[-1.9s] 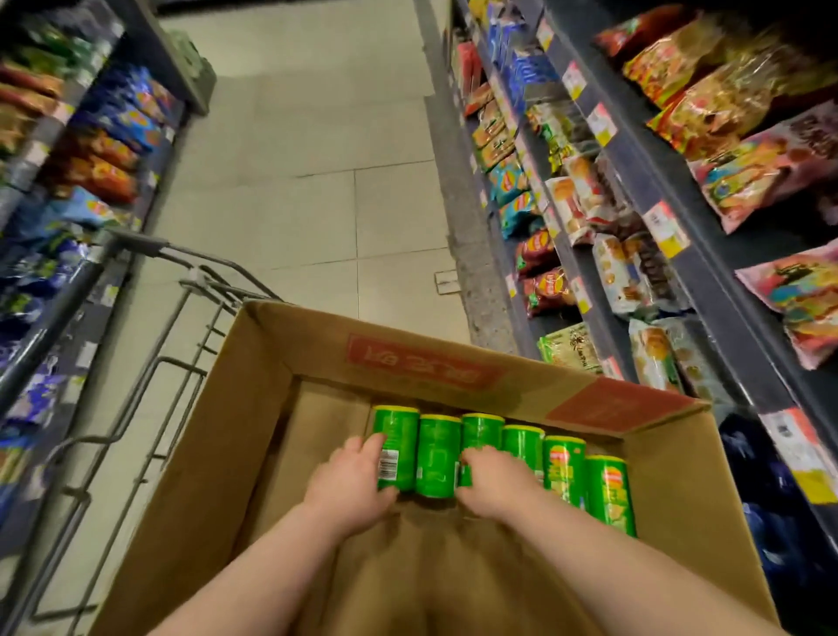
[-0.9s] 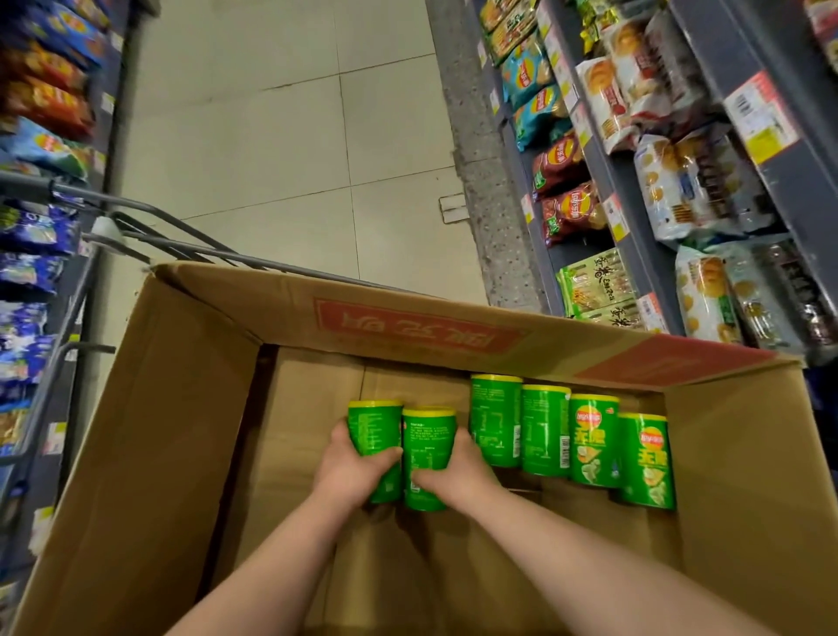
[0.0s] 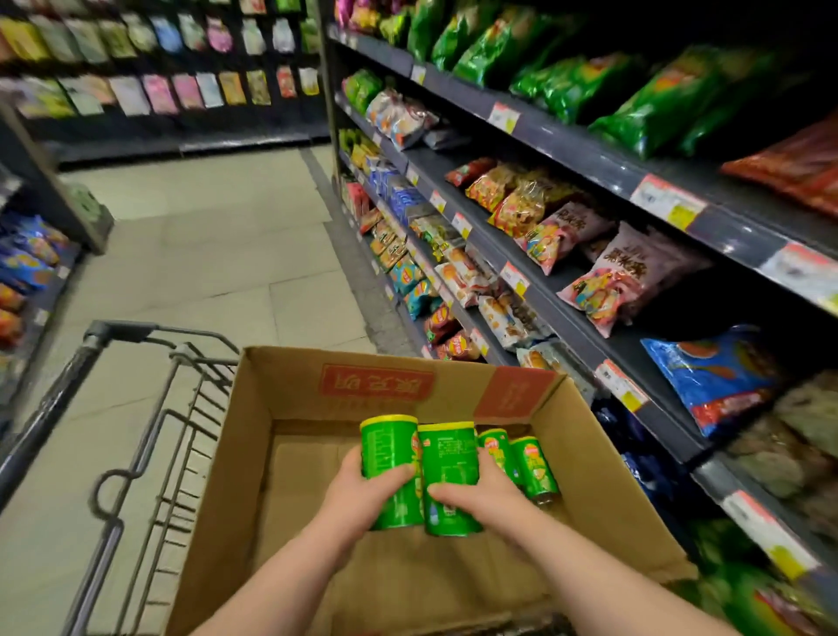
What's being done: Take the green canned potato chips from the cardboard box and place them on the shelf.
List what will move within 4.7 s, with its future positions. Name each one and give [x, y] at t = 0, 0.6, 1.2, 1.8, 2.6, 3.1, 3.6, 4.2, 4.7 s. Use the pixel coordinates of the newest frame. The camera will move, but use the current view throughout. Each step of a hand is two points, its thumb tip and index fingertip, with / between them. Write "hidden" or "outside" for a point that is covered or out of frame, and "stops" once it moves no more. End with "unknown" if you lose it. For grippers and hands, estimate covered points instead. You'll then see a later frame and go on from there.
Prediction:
green chip can with yellow lid: [392, 471] [588, 605] hidden hidden hidden hidden hidden hidden hidden
green chip can with yellow lid: [450, 477] outside hidden hidden hidden hidden hidden hidden hidden
left hand: [417, 472]/[391, 456] [623, 618]/[592, 557] unknown
right hand: [429, 492]/[455, 450] outside/[697, 609] unknown

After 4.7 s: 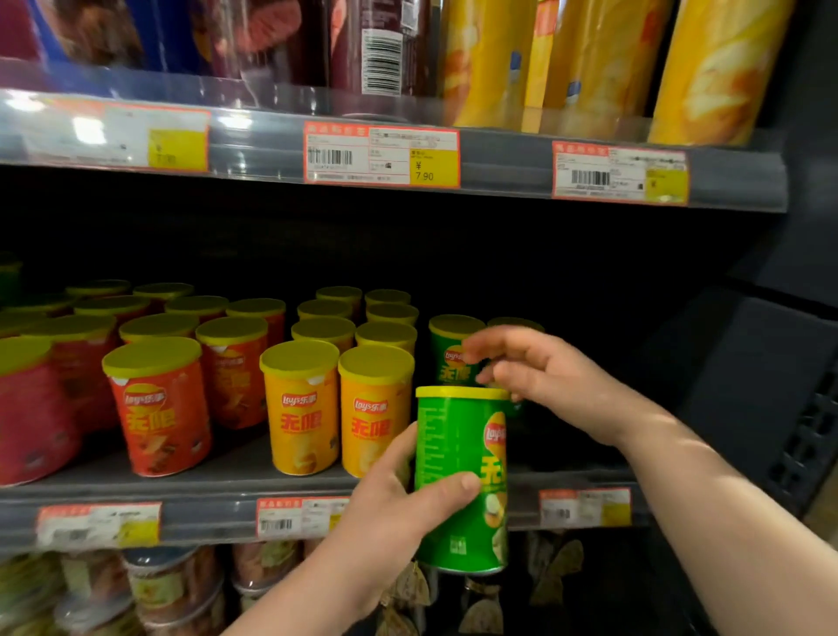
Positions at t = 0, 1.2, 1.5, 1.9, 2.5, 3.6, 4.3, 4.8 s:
green chip can with yellow lid: [462, 479] [451, 381] [453, 368] [456, 362] [465, 363] [461, 416] hidden hidden
left hand: [487, 493]/[459, 428] [386, 498]/[377, 494] [384, 499]/[377, 489] [382, 495]/[376, 488] [395, 508]/[382, 511] outside unknown
right hand: [480, 378]/[461, 342] [445, 384]/[439, 319] [445, 372]/[438, 308] [452, 363]/[437, 303] [448, 358]/[447, 304] outside unknown

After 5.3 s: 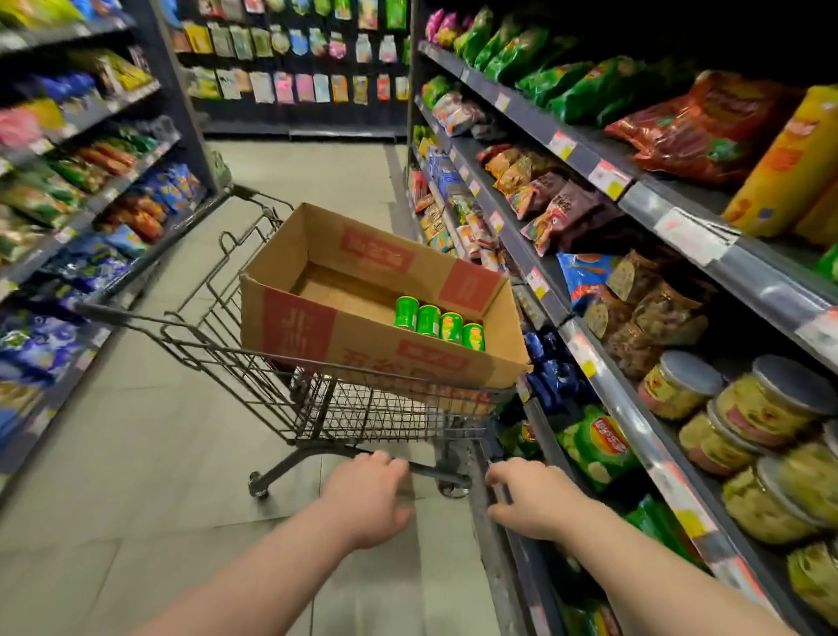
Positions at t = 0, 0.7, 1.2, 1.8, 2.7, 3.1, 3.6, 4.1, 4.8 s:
green chip can with yellow lid: [406, 313] [406, 313] [406, 313] [406, 313] [403, 314] [394, 324] [389, 336] [391, 302] [416, 265]
green chip can with yellow lid: [428, 321] [428, 321] [428, 321] [428, 321] [424, 323] [415, 338] [413, 347] [417, 313] [441, 279]
left hand: [407, 501]/[401, 465] [404, 361]/[404, 342] [393, 322]/[399, 308] [394, 304]/[390, 299] [404, 313]/[388, 309] [407, 325]/[389, 323] [405, 334]/[383, 340] [402, 300]/[388, 302] [424, 261]/[419, 262]
right hand: [484, 503]/[481, 475] [445, 377]/[451, 364] [427, 340]/[438, 334] [436, 316]/[438, 315] [422, 329]/[432, 327] [410, 336]/[424, 341] [405, 343]/[420, 350] [402, 312]/[424, 315] [426, 276]/[455, 277]

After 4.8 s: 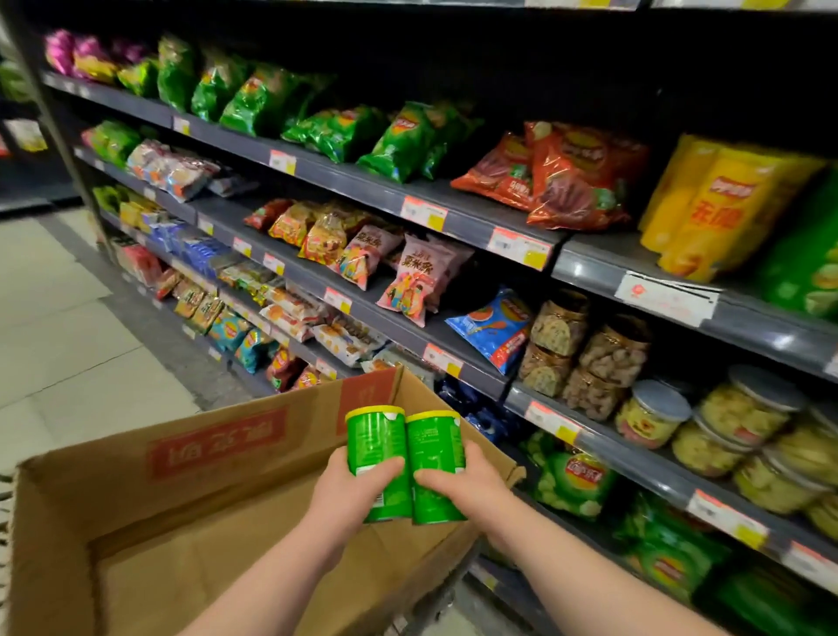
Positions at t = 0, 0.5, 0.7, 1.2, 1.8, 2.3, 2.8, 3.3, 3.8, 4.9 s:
green chip can with yellow lid: [380, 463] [581, 490] [761, 582] outside hidden hidden outside outside outside outside
green chip can with yellow lid: [437, 467] [673, 530] outside hidden hidden hidden hidden outside outside hidden
left hand: [404, 460]/[377, 453] [638, 509]/[579, 481] outside/[776, 572] outside unknown
right hand: [414, 476]/[442, 445] [625, 522]/[653, 497] outside outside unknown

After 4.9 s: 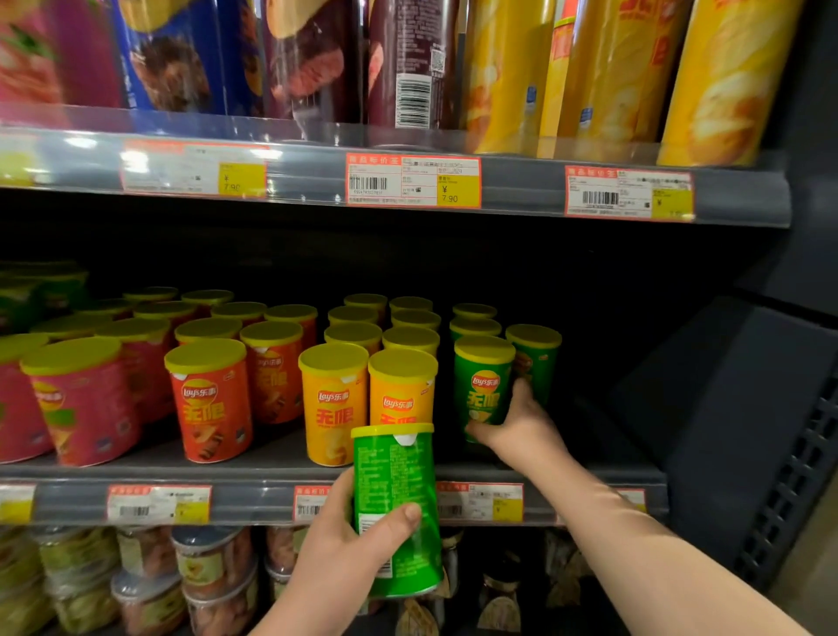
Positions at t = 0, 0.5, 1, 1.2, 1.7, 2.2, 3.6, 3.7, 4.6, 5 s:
green chip can with yellow lid: [397, 510] [415, 515] [452, 498] [498, 458] [550, 403] [545, 397] [530, 372] [531, 373] [541, 380] [541, 380]
left hand: [419, 527]/[400, 464] [438, 529]/[417, 466] [490, 495]/[449, 448] [531, 459]/[499, 417] [515, 516]/[506, 448] [518, 523]/[507, 442] [517, 521]/[509, 440] [518, 519]/[508, 439] [459, 566]/[457, 481] outside
right hand: [466, 421]/[502, 388] [467, 418]/[497, 390] [480, 403]/[495, 387] [513, 429]/[484, 416] [527, 418]/[563, 384] [529, 426]/[561, 384] [511, 402]/[535, 368] [509, 401]/[536, 368] [500, 466]/[490, 439] outside

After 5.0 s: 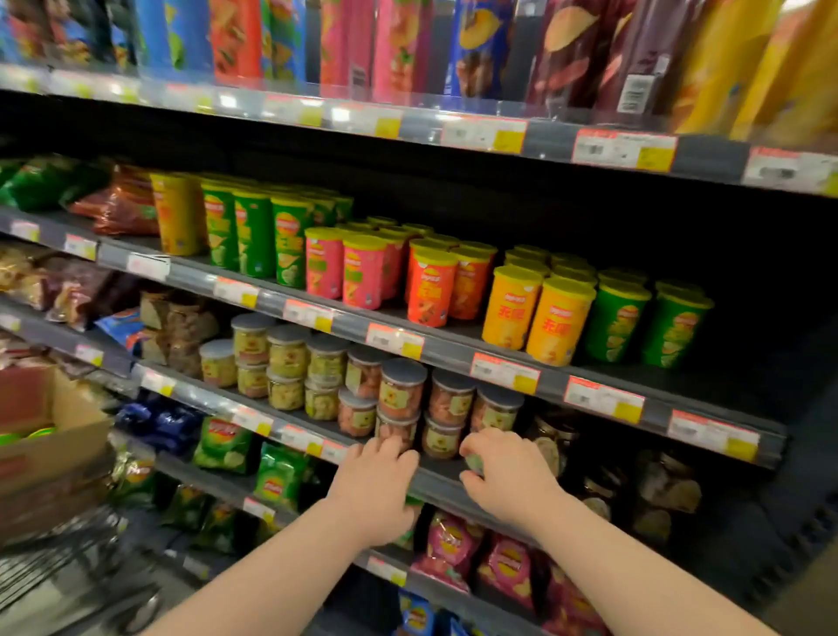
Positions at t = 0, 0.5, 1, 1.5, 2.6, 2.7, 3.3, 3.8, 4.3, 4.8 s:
green chip can with yellow lid: hidden [35, 442] [35, 442] [35, 442] [35, 442] [35, 442] [35, 442] [35, 442] [29, 449] [27, 459]
left hand: [418, 499]/[415, 449] outside/[137, 571] outside outside outside outside outside outside outside outside
right hand: [459, 462]/[456, 441] [208, 569]/[216, 541] [48, 594]/[49, 578] [64, 490]/[66, 482] outside outside outside/[6, 436] [29, 450]/[42, 444] [14, 461]/[44, 445] [16, 469]/[45, 449]

